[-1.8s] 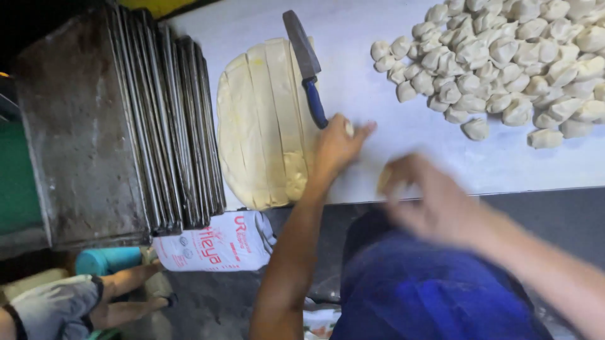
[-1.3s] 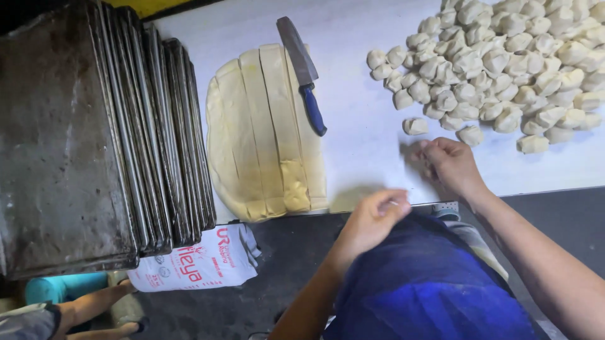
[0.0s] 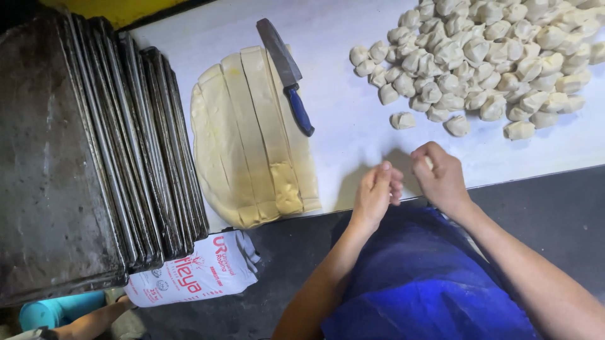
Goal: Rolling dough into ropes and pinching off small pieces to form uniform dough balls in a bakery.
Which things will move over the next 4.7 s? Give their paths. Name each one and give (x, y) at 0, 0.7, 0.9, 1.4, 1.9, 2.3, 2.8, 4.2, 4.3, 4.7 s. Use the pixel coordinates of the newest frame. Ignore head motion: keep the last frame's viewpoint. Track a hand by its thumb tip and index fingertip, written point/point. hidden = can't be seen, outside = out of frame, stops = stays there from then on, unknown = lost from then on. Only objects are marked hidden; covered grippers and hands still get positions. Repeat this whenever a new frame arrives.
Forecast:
long dough strip rolled into a rope: (299, 146) (299, 146) (299, 146) (299, 146) (299, 146) (299, 146) (299, 146) (266, 146) (245, 175) (248, 203)
short dough rope end: (390, 189) (479, 255) (468, 209) (451, 130) hidden hidden hidden hidden hidden hidden
left hand: (386, 163)/(401, 178) (473, 255)/(450, 254) (391, 159)/(390, 165) (468, 132)/(455, 134) (525, 152)/(508, 129) (555, 130)/(533, 110) (435, 129)/(433, 115) (230, 162)/(226, 141) (209, 184)/(213, 169) (188, 206)/(185, 161)
right hand: (417, 157)/(415, 161) (424, 132)/(437, 133) (495, 137)/(500, 112) (465, 128)/(462, 126) (593, 114)/outside (550, 123)/(554, 93) (492, 156)/(477, 146) (252, 166)/(230, 113) (295, 180)/(278, 137) (295, 239)/(277, 217)

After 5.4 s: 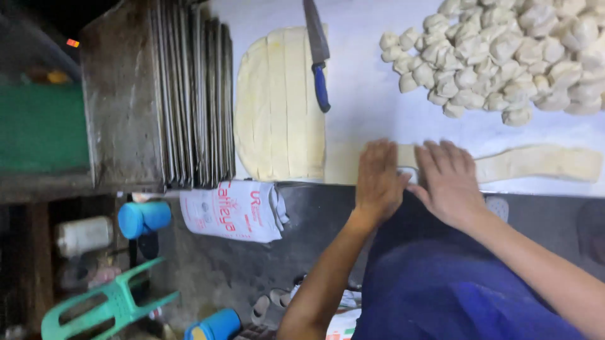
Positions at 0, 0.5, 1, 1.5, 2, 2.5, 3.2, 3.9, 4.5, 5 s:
long dough strip rolled into a rope: (477, 166) (469, 166) (469, 151) (466, 156) (404, 168) (365, 161) (366, 164) (366, 161) hidden hidden
left hand: (411, 172)/(394, 143) (389, 165)/(388, 150) (404, 107)/(401, 89) (402, 161)/(401, 114) (393, 181)/(374, 170) (406, 152)/(389, 154) (430, 188)/(433, 159) (435, 176)/(430, 163) unknown
right hand: (408, 187)/(420, 148) (398, 177)/(407, 148) (401, 130)/(408, 109) (429, 182)/(442, 133) (415, 195)/(431, 171) (411, 192)/(421, 143) (442, 206)/(442, 168) (423, 216)/(427, 177) unknown

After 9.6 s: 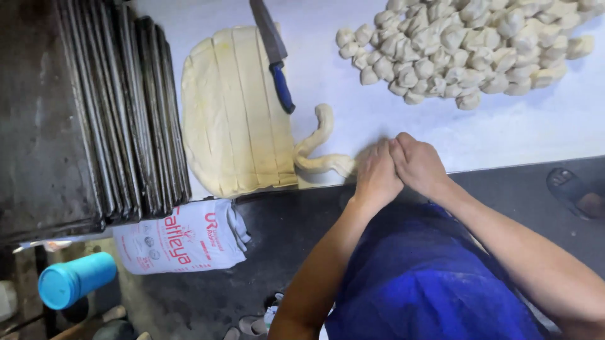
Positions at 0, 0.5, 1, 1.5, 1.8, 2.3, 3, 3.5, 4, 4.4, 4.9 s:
long dough strip rolled into a rope: (310, 164) (316, 166) (308, 164) (313, 158) (351, 161) (367, 162) (352, 162) (346, 158) (344, 161) (347, 158) (347, 157)
small dough ball: hidden hidden hidden hidden hidden (459, 151) (461, 207) (504, 98) stops
small dough ball: hidden hidden hidden hidden hidden hidden hidden hidden (472, 112) (484, 107) (484, 107)
left hand: (400, 164)/(393, 149) (390, 162)/(382, 138) (391, 157)/(387, 158) (360, 177)/(344, 154) (410, 154)/(392, 151) (441, 156)/(437, 143) (448, 152)/(436, 139) (420, 167)/(420, 152) (406, 158)/(411, 138) (418, 163)/(415, 159) (405, 165)/(400, 142)
right hand: (394, 140)/(398, 149) (430, 129)/(436, 110) (389, 145)/(394, 146) (375, 171)/(370, 142) (428, 159)/(419, 137) (462, 148)/(454, 138) (445, 199)/(441, 190) (427, 144)/(425, 155) (461, 150)/(464, 128) (424, 146)/(428, 162) (454, 141)/(459, 121)

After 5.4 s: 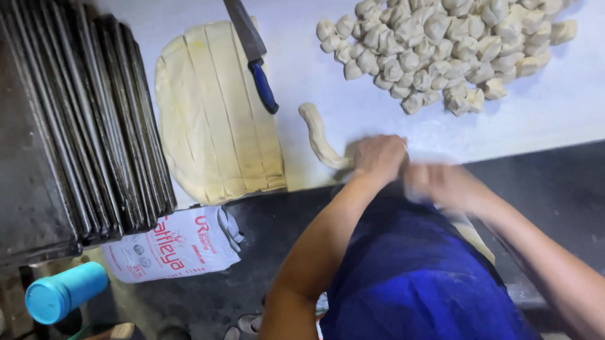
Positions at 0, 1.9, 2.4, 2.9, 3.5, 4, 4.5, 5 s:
long dough strip rolled into a rope: (333, 159) hidden hidden (380, 159) (380, 157) (370, 159) (372, 156) (356, 154)

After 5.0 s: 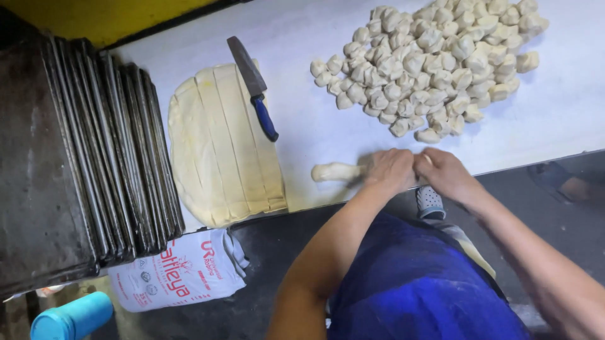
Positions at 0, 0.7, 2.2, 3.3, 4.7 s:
long dough strip rolled into a rope: (352, 172) (338, 174) (347, 168) (359, 174) (369, 148)
left hand: (417, 162)/(410, 166) (391, 175)/(388, 162) (366, 171)/(360, 158) (367, 181)/(360, 164) (378, 147)/(365, 146)
right hand: (417, 170)/(416, 176) (387, 154)/(390, 165) (393, 146)/(394, 138) (364, 157)/(368, 166) (396, 188)/(396, 181)

